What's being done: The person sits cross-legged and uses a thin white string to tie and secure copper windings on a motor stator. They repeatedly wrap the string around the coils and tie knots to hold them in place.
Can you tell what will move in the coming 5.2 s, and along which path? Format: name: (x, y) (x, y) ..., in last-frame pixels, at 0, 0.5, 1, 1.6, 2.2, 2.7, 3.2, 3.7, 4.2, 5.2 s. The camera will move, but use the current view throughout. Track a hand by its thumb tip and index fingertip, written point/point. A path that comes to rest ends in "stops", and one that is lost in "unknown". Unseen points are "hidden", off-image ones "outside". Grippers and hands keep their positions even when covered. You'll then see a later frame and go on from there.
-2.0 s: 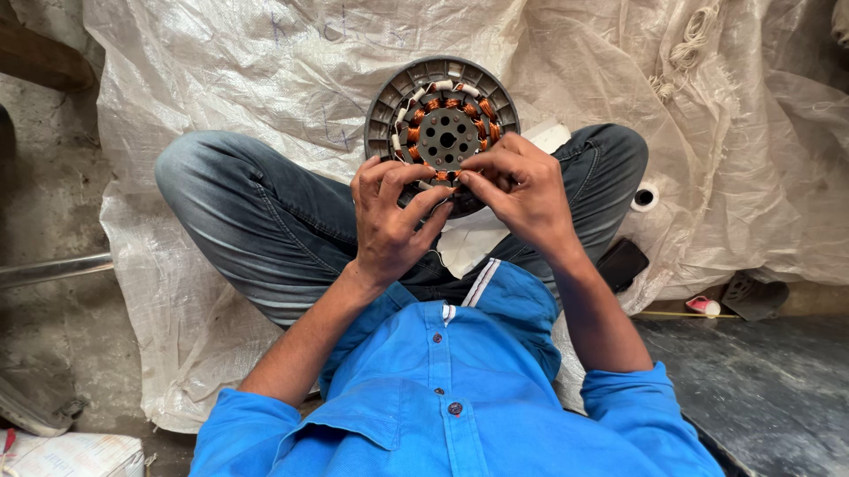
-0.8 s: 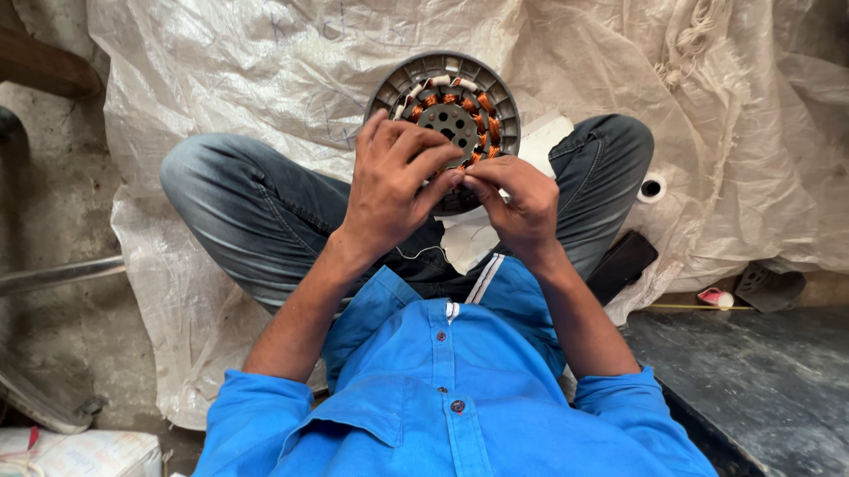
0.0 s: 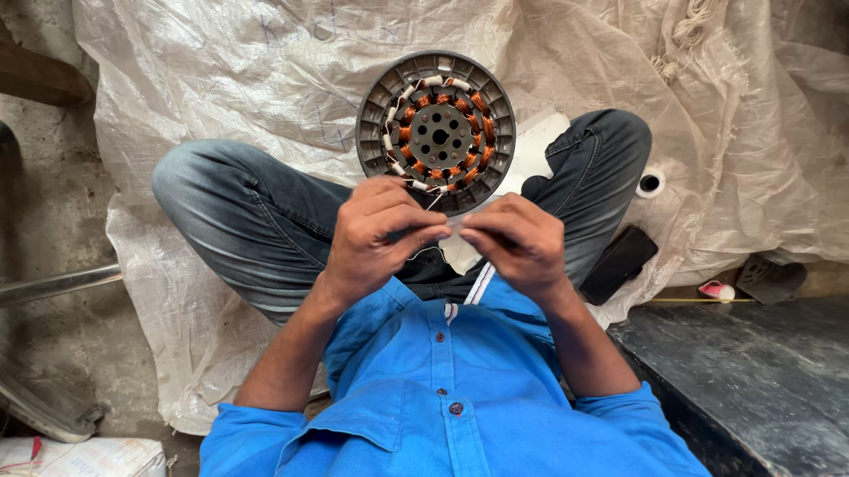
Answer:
thin white string: (435, 203) (449, 220) (432, 249) (430, 250) (432, 199) (435, 196) (419, 229) (458, 237) (451, 236) (452, 198)
left hand: (446, 236)/(438, 220) (447, 219)/(440, 212) (431, 208)/(430, 196) (432, 208)/(428, 197) (433, 204)/(427, 194) (444, 206)/(446, 199) (436, 237)/(430, 223) (479, 281)/(483, 272) (473, 286)/(476, 280) (422, 221)/(446, 232)
right hand: (465, 232)/(470, 218) (486, 222)/(493, 212) (472, 182)/(482, 179) (466, 163)/(469, 160) (453, 152)/(460, 153) (452, 164)/(459, 159) (433, 286)/(420, 268) (580, 290)/(608, 264) (599, 287)/(624, 272) (548, 235)/(546, 230)

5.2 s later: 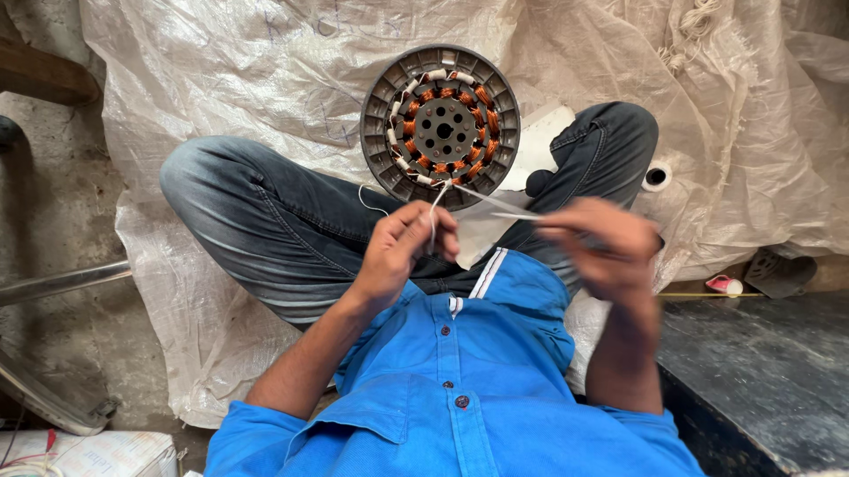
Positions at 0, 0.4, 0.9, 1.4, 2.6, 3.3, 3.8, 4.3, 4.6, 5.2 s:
thin white string: (458, 192) (482, 185) (513, 182) (446, 186) (452, 171) (435, 165) (433, 158) (451, 181) (462, 259) (450, 221)
left hand: (428, 215)/(451, 226) (437, 235)/(455, 240) (439, 248)/(442, 240) (426, 207)/(451, 205) (427, 201)/(428, 187) (425, 202)/(428, 190) (417, 202)/(434, 181) (424, 203)/(434, 185) stops
right hand: (554, 228)/(553, 223) (671, 157)/(732, 136) (607, 177)/(616, 181) (460, 225)/(464, 209) (456, 219)/(460, 211) (442, 162)/(444, 157) (438, 153)/(441, 144) (452, 224)/(460, 214) (488, 243)/(506, 225) (452, 234)/(458, 230)

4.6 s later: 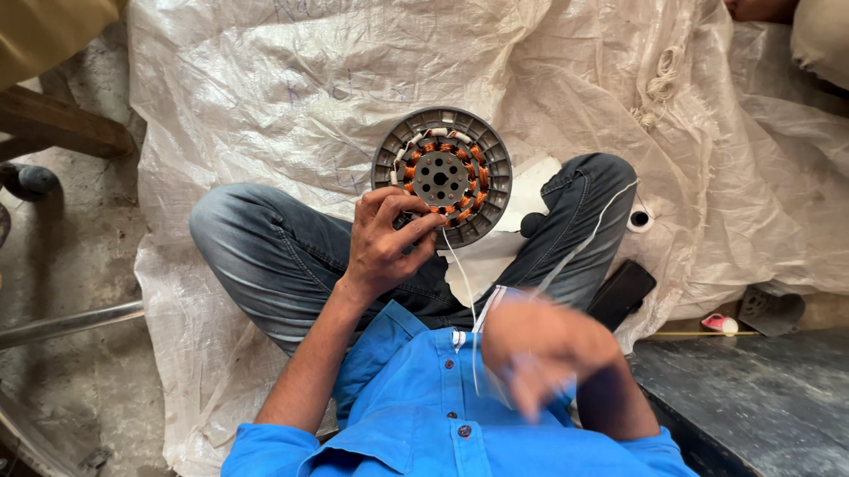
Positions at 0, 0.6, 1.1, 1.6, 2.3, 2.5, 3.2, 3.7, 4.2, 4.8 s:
thin white string: (467, 285) (455, 251) (445, 259) (440, 257) (511, 280) (498, 263) (442, 285) (446, 261) (395, 237) (387, 248)
left hand: (429, 235)/(440, 220) (431, 232)/(439, 216) (436, 229)/(436, 215) (433, 228)/(436, 212) (451, 309)/(454, 298) (421, 314)/(421, 287) (428, 288)/(439, 286) (432, 297)/(423, 252) (304, 236)/(315, 233) (449, 274)/(451, 258)
right hand: (490, 270)/(506, 253) (457, 263)/(462, 260) (446, 286)/(436, 287) (444, 291)/(435, 286) (691, 242)/(661, 273) (701, 218)/(679, 224) (459, 296)/(455, 287) (460, 292)/(458, 281) (519, 245)/(518, 233) (475, 263)/(466, 253)

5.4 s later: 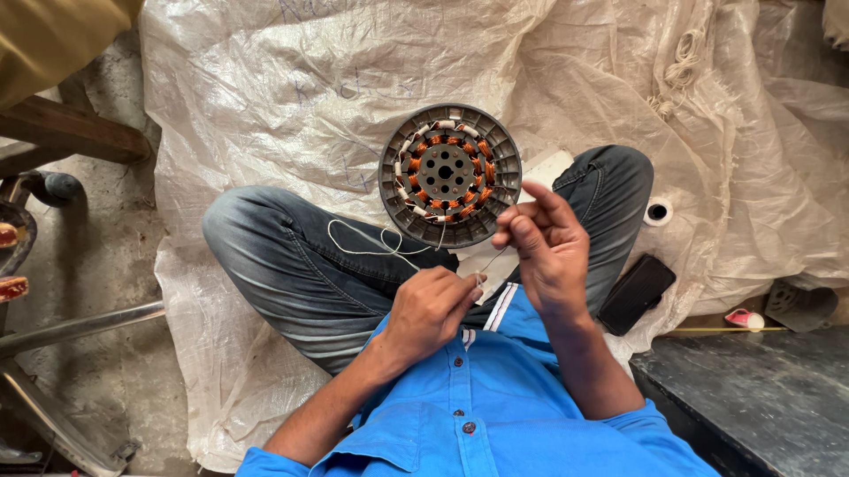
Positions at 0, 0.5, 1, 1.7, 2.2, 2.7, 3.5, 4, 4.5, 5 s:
thin white string: (391, 246) (389, 247) (379, 237) (373, 234) (366, 234) (357, 234) (351, 236) (431, 275) (430, 270) (455, 226)
left hand: (480, 290)/(479, 276) (463, 276)/(457, 268) (430, 242)/(436, 248) (452, 236)/(439, 230) (440, 235)/(432, 231) (436, 229)/(426, 227) (445, 237)/(446, 227) (456, 269)/(451, 260) (487, 344)/(490, 339) (435, 265)/(452, 261)
right hand: (521, 227)/(522, 198) (463, 258)/(466, 246) (472, 259)/(482, 247) (484, 212)/(494, 208) (475, 196)/(477, 191) (459, 178)/(463, 174) (446, 193)/(449, 179) (425, 366)/(407, 347) (486, 266)/(481, 251) (666, 280)/(621, 245)

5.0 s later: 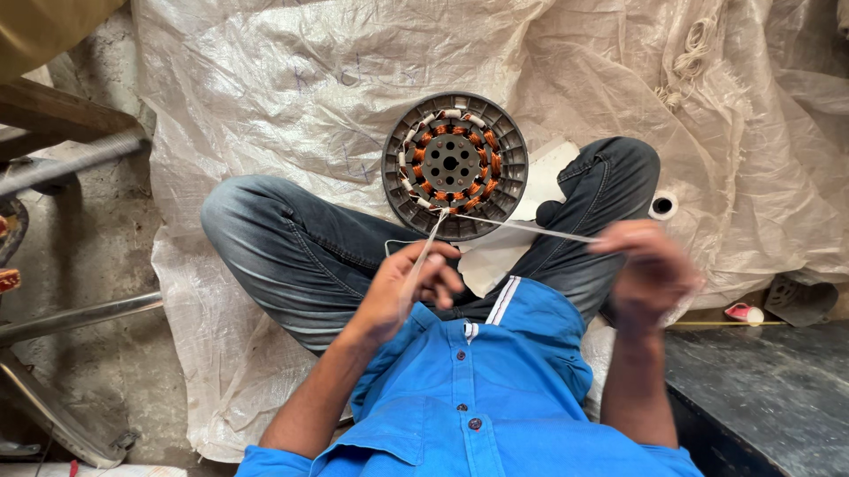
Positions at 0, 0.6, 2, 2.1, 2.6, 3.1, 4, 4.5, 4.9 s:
thin white string: (458, 223) (463, 224) (452, 210) (453, 192) (453, 200) (449, 188) (455, 189) (466, 209) (487, 305)
left hand: (437, 262)/(454, 258) (460, 291)/(474, 274) (432, 171)/(441, 157) (430, 146)/(430, 129) (445, 219)/(444, 205) (445, 222)/(445, 208) stops
right hand: (674, 282)/(628, 244) (498, 241)/(513, 214) (461, 242)/(463, 234) (460, 241)/(465, 234) (453, 247)/(464, 241) (459, 193)/(464, 189) (467, 195)/(472, 171) (477, 236)/(485, 225) (571, 444)/(562, 426)

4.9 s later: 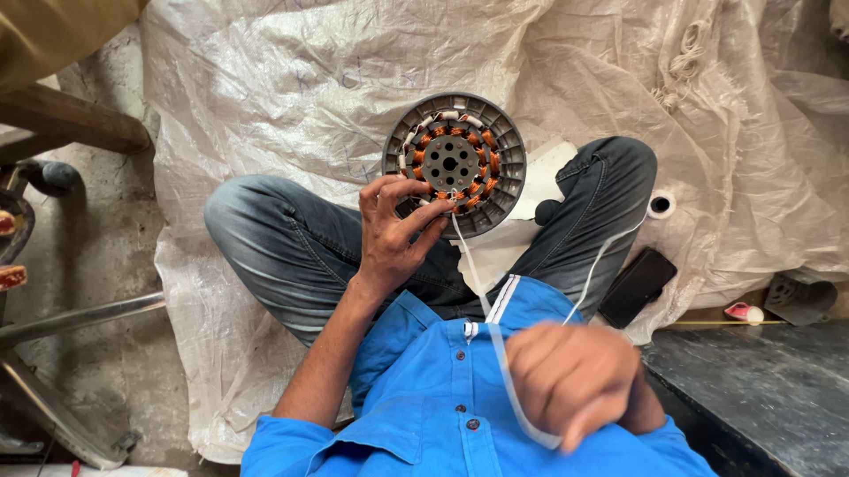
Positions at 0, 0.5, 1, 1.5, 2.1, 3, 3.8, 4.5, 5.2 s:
thin white string: (484, 298) (452, 242) (443, 253) (441, 249) (520, 271) (446, 275) (398, 248) (404, 235) (366, 239)
left hand: (445, 224)/(448, 207) (441, 223)/(445, 207) (433, 227)/(439, 214) (433, 223)/(440, 210) (452, 280)/(458, 252) (420, 286)/(420, 289) (319, 227)/(332, 230) (334, 218)/(344, 227) (450, 274)/(449, 267)
right hand: (566, 431)/(558, 415) (443, 257)/(455, 244) (442, 295)/(446, 286) (437, 299)/(444, 294) (452, 314)/(459, 300) (491, 274)/(494, 266) (501, 235)/(508, 226) (496, 236)/(501, 229) (466, 266)/(474, 254)

